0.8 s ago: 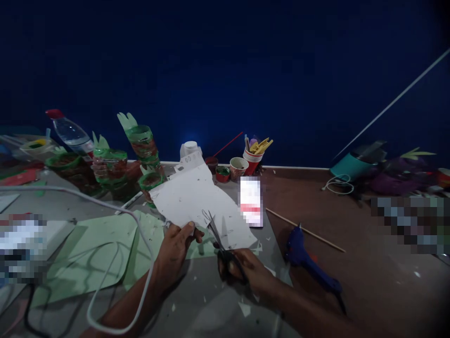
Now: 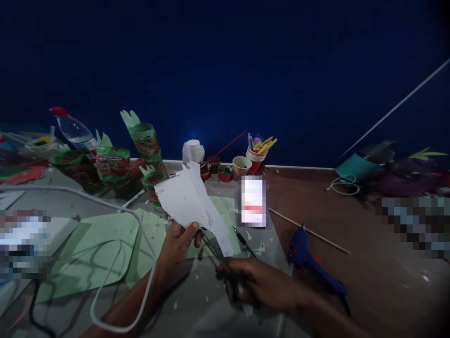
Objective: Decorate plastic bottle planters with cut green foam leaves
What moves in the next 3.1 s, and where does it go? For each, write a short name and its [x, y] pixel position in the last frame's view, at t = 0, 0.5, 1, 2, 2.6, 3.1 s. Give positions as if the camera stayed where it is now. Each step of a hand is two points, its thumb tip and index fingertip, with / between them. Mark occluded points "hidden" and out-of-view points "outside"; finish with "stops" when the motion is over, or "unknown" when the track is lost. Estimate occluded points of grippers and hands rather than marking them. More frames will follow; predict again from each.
white cardboard sheet: [191, 203] [192, 199] [192, 198] [181, 192] [181, 199] [204, 214]
black-handled scissors: [224, 267] [228, 257] [228, 257] [238, 242] [233, 243] [237, 253]
left hand: [201, 222]/[199, 234] [200, 220]/[196, 230] [197, 221]/[197, 234] [194, 226]/[201, 234] [204, 238]/[208, 250] [222, 252]/[223, 267]
right hand: [237, 286]/[222, 290] [243, 275]/[222, 267] [240, 277]/[222, 265] [242, 260]/[228, 236] [241, 257]/[230, 237] [239, 257]/[231, 243]

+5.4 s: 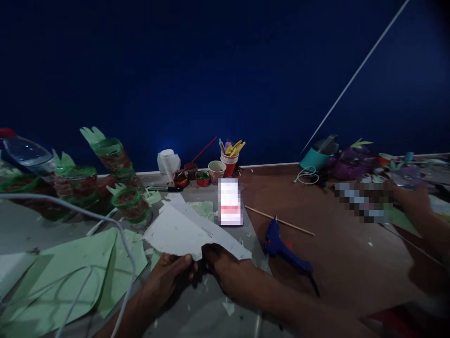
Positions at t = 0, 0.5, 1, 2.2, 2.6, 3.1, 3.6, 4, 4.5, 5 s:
white cardboard sheet: [188, 233] [186, 232] [180, 230] [195, 227] [200, 222] [198, 221] [199, 221] [199, 222] [195, 213] [191, 224]
left hand: [192, 255]/[193, 273] [193, 254]/[194, 270] [192, 249]/[193, 266] [193, 267]/[204, 262] [199, 274]/[211, 266] [196, 264]/[206, 245] [182, 258]/[197, 237] [180, 256]/[196, 237] [190, 256]/[199, 237] [191, 257]/[197, 246]

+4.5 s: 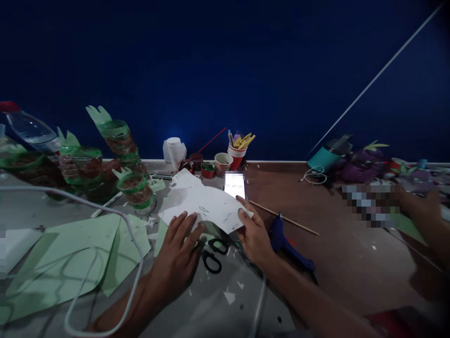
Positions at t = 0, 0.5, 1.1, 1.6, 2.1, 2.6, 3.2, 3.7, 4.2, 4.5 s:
white cardboard sheet: [200, 204] [196, 214] [200, 198] [200, 203] [200, 210] [204, 206] [198, 208] [230, 175] [218, 188] [213, 191]
bottle planter with green bands: [137, 192] [137, 192] [137, 192] [137, 192] [137, 192] [137, 192] [134, 194] [158, 211] [190, 234] [191, 241]
left hand: [194, 245]/[204, 228] [195, 246]/[201, 236] [192, 244]/[200, 229] [192, 242]/[199, 237] [190, 240]/[197, 241] [164, 225]/[167, 222] [151, 203]/[122, 192] unknown
right hand: [241, 209]/[239, 198] [229, 229]/[226, 211] [220, 230]/[221, 219] [220, 231]/[220, 223] [219, 233]/[217, 227] [221, 232]/[218, 227] [221, 242]/[216, 238] [250, 210]/[247, 209] [237, 214]/[234, 214] [234, 214]/[231, 213]

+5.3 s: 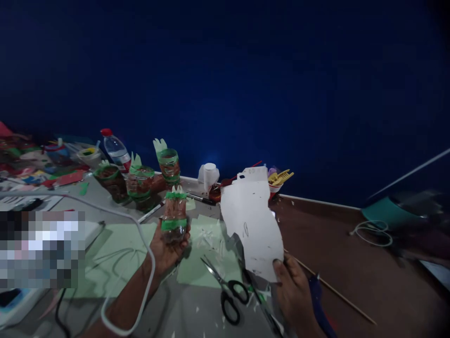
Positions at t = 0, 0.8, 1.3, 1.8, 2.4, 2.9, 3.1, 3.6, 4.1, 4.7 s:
white cardboard sheet: [253, 221] [265, 212] [274, 207] [251, 217] [247, 220] [243, 225] [241, 227] [242, 227] [246, 222] [240, 224]
bottle planter with green bands: [175, 216] [171, 213] [176, 214] [179, 216] [172, 212] [180, 212] [182, 212] [196, 220] [195, 215] [195, 215]
left hand: [168, 219]/[184, 222] [167, 221]/[178, 220] [162, 221]/[183, 222] [166, 223]/[185, 224] [176, 221]/[170, 210] unknown

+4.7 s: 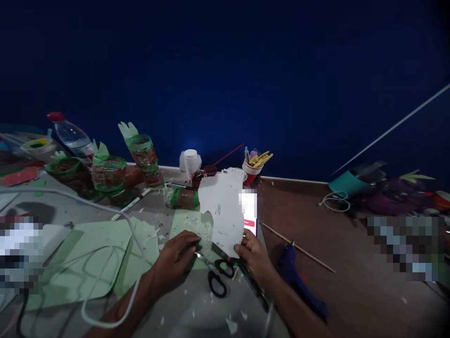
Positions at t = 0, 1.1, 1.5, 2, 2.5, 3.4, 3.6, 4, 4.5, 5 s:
white cardboard sheet: [223, 208] [224, 209] [210, 212] [201, 218] [195, 219] [181, 210] [162, 203] [173, 205] [175, 203] [171, 203]
black-handled scissors: [214, 270] [214, 270] [214, 270] [214, 270] [214, 270] [214, 270] [214, 270] [214, 266] [213, 268] [224, 265]
left hand: [194, 248]/[200, 241] [197, 249]/[201, 241] [184, 247]/[188, 231] [190, 247]/[189, 243] [189, 243]/[186, 240] [182, 242]/[181, 239] [178, 241]/[175, 240] [183, 242]/[182, 241] [177, 240]/[176, 235] [173, 237]/[173, 226]
right hand: [234, 246]/[233, 231] [234, 258]/[235, 241] [226, 266]/[226, 250] [222, 269]/[220, 253] [224, 269]/[223, 250] [239, 255]/[228, 251] [238, 252]/[230, 246] [218, 293]/[217, 273] [227, 287]/[218, 270] [239, 295]/[221, 269]

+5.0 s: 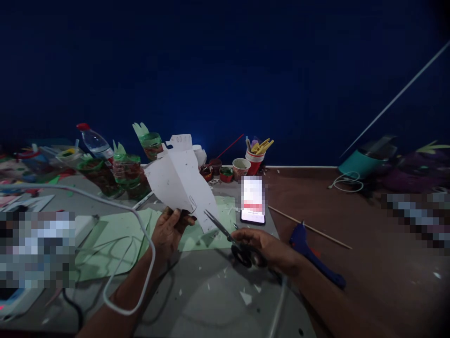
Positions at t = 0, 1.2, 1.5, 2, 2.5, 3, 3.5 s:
white cardboard sheet: [180, 183] [213, 203] [221, 204] [224, 197] [209, 183] [195, 168] [212, 184]
black-handled scissors: [233, 241] [247, 224] [254, 222] [255, 218] [248, 229] [242, 238] [229, 241]
left hand: [183, 210]/[183, 205] [198, 219]/[203, 216] [199, 227]/[210, 228] [224, 250]/[228, 243] [210, 230]/[212, 236] [201, 222]/[197, 217] [204, 224]/[201, 213]
right hand: [247, 255]/[230, 240] [237, 233]/[238, 217] [240, 226]/[249, 216] [242, 224]/[250, 215] unknown

